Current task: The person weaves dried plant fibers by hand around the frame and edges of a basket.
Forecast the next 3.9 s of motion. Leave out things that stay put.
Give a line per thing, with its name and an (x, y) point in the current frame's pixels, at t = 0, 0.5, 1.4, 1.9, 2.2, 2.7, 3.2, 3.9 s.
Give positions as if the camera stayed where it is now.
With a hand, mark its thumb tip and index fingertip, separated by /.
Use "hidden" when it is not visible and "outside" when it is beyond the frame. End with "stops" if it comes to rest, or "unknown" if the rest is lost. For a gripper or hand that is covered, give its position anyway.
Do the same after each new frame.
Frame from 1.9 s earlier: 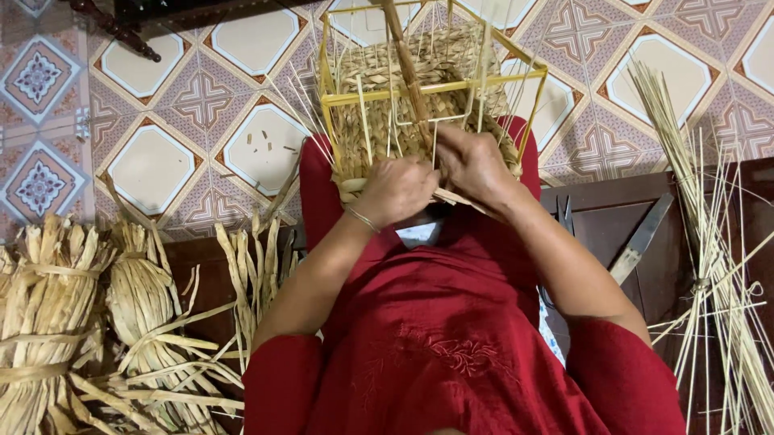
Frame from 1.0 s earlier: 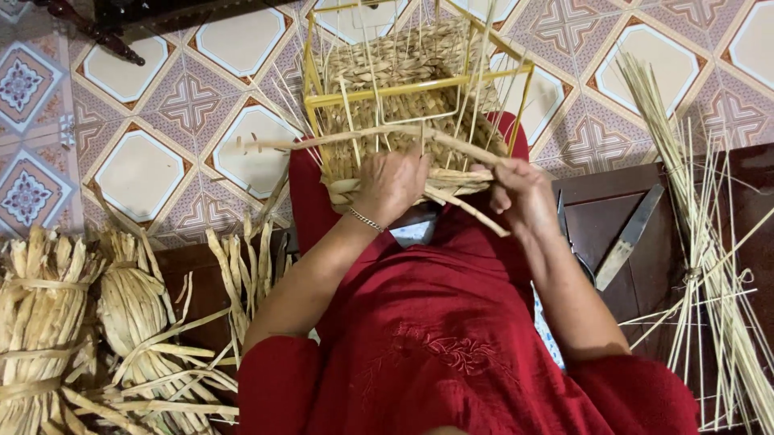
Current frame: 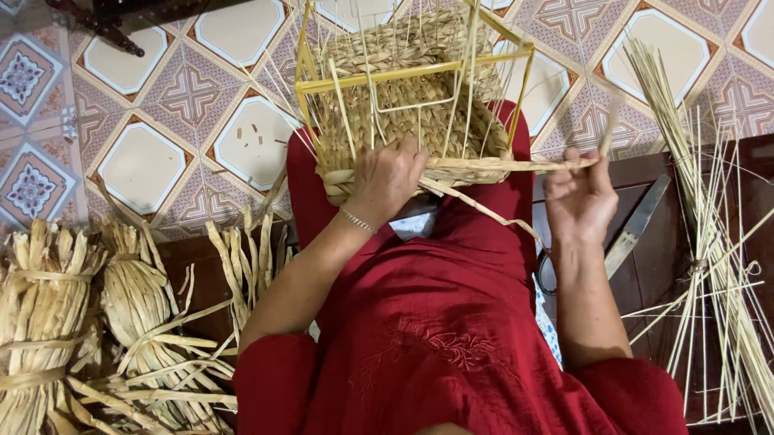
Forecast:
dried fiber strand: (532, 166) (536, 152) (510, 244) (519, 259) (514, 248) (497, 240) (489, 230) (501, 217)
left hand: (426, 151)/(410, 158) (446, 145)/(441, 147) (422, 168)/(447, 156) (443, 178)/(456, 146) (431, 187)/(423, 181) (428, 143)/(433, 132) (254, 190)/(252, 184) (251, 225)/(244, 227)
right hand: (601, 155)/(585, 145) (463, 189)/(472, 167) (477, 169)/(492, 174) (475, 168)/(465, 186) (453, 176)/(473, 165) (465, 170)/(494, 169) (483, 160)/(506, 169) (508, 157)/(521, 166)

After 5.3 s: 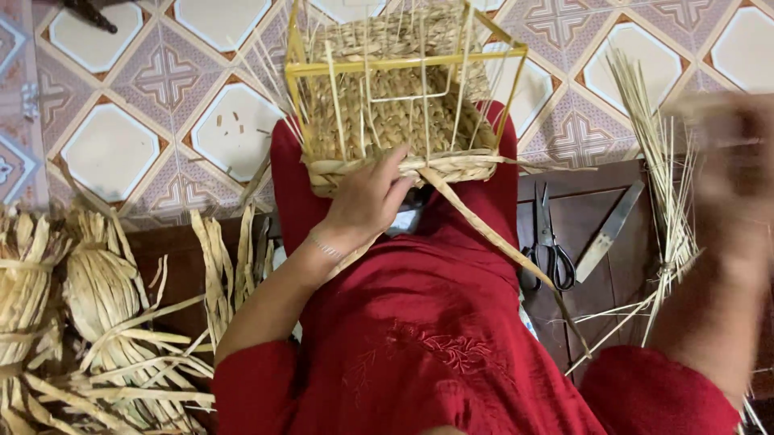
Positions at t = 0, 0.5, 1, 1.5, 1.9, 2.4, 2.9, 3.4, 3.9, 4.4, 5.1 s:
dried fiber strand: (496, 238) (488, 236) (458, 197) (498, 196) (504, 237) (506, 229) hidden hidden hidden hidden hidden
dried fiber strand: (353, 255) (554, 177) (570, 190) (651, 173) (660, 149) (611, 159) (621, 207) (647, 199) (546, 241) (555, 234) (525, 222)
left hand: (410, 182)/(406, 152) (429, 183)/(416, 189) (431, 151)/(425, 123) (431, 165)/(455, 136) (462, 181)/(451, 167) (443, 181)/(438, 178) (453, 148)/(453, 111) (456, 181)/(475, 151) (455, 188)/(467, 174) (476, 182)/(491, 147) (463, 185)/(462, 178)

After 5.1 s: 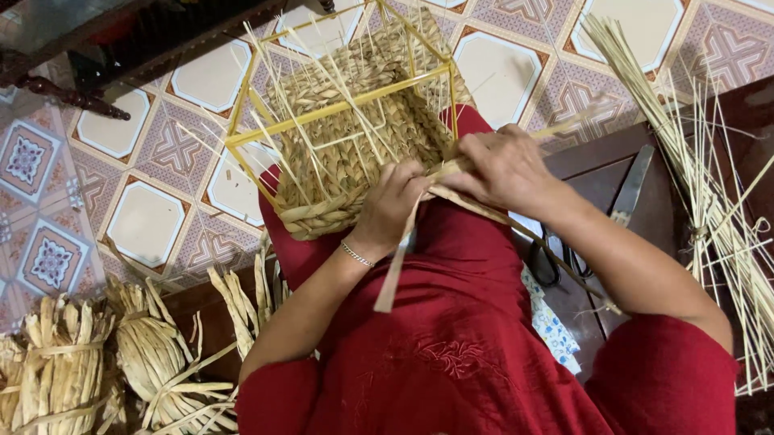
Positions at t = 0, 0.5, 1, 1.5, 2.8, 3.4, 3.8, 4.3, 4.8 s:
dried fiber strand: (496, 215) (487, 207) (615, 159) (462, 58) (500, 78) hidden hidden hidden hidden
left hand: (428, 190)/(424, 184) (428, 158)/(426, 133) (436, 171)/(447, 147) (435, 161)/(427, 141) (460, 137)/(444, 138) (455, 183)/(460, 164) (420, 177)/(428, 162) (432, 196)/(438, 182) (431, 159)/(425, 130)
right hand: (446, 180)/(462, 159) (457, 176)/(469, 168) (486, 177)/(493, 167) (463, 126)/(459, 119) (535, 120)/(517, 130) (466, 218)/(465, 197) (478, 169)/(475, 155) (475, 136)/(475, 122) (451, 149)/(444, 145)

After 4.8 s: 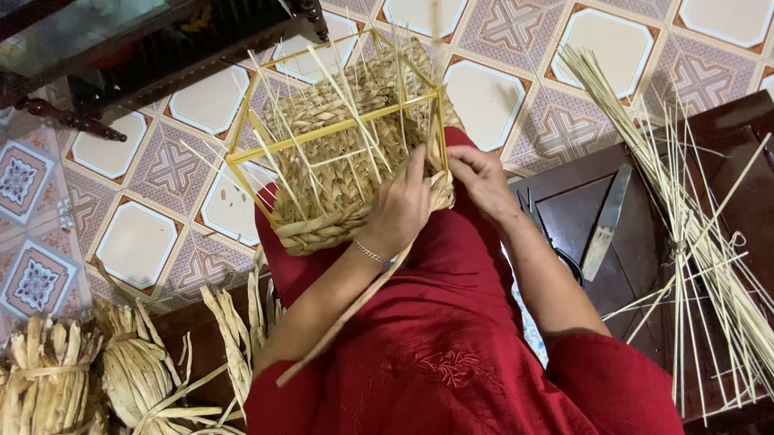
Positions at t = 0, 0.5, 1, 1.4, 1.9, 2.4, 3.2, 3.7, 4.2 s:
left hand: (430, 173)/(424, 144) (438, 193)/(429, 157) (336, 221)/(359, 217) (371, 265)/(380, 253) (418, 172)/(420, 172) (376, 196)/(378, 187) (381, 179)/(380, 171) (396, 174)/(394, 168) (399, 218)/(392, 196)
right hand: (448, 162)/(441, 157) (447, 163)/(442, 151) (443, 171)/(442, 158) (431, 176)/(424, 159) (438, 176)/(434, 171) (424, 183)/(420, 179) (406, 185)/(405, 172) (419, 176)/(412, 171) (405, 174)/(405, 172)

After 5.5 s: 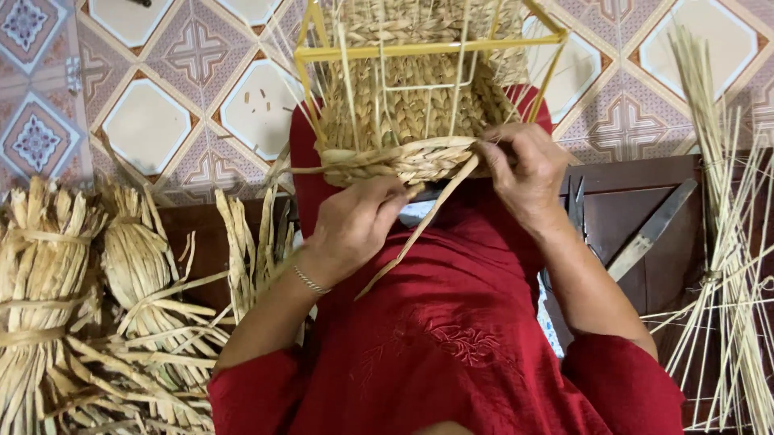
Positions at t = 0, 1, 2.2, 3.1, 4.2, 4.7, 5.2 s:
woven basket with yellow frame: (421, 79) (414, 80) (416, 77) (416, 85) (424, 88) (426, 95) (420, 93)
long dried fiber strand: hidden hidden hidden hidden (265, 180) (286, 229) (271, 261)
left hand: (399, 199)/(396, 186) (444, 192)/(445, 159) (386, 152)/(393, 145) (271, 189)/(271, 186) (444, 162)/(447, 158) (400, 215)/(407, 195) (432, 183)/(427, 172)
right hand: (479, 139)/(487, 138) (450, 135)/(456, 125) (446, 152)/(445, 135) (487, 134)/(491, 131) (469, 162)/(474, 162) (441, 152)/(435, 145) (440, 154)/(448, 134)

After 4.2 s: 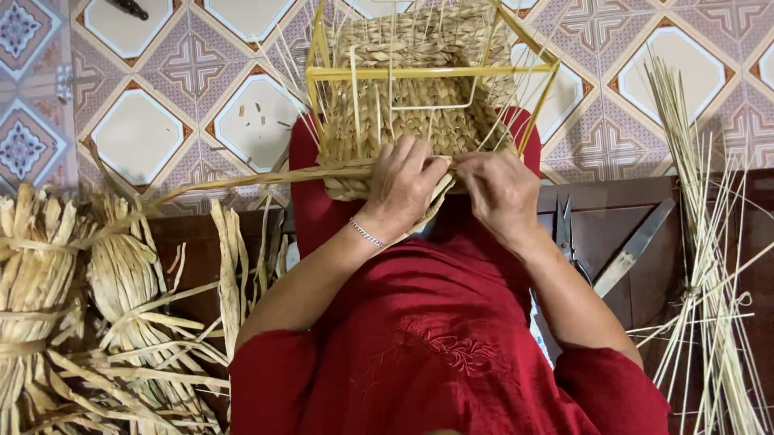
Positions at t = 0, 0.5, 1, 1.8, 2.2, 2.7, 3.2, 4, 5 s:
woven basket with yellow frame: (421, 97) (423, 104) (418, 100) (421, 113) (416, 111) (426, 109) (426, 107) (432, 105) (435, 106)
long dried fiber strand: (266, 179) (285, 227) (270, 257) (254, 277) hidden hidden hidden (341, 258) (257, 265)
left hand: (439, 167)/(442, 163) (395, 218)/(403, 199) (428, 185)/(423, 174) (428, 157)/(430, 141) (403, 152)/(412, 136) (399, 191)/(410, 179) (382, 181)/(382, 175) (290, 160)/(311, 168) (406, 189)/(402, 183)
right hand: (462, 167)/(467, 167) (436, 157)/(430, 150) (435, 159)/(443, 140) (419, 175)/(432, 176) (442, 163)/(450, 138) (442, 151)/(448, 149) (434, 155)/(440, 145) (429, 150)/(442, 136) (431, 171)/(431, 161)

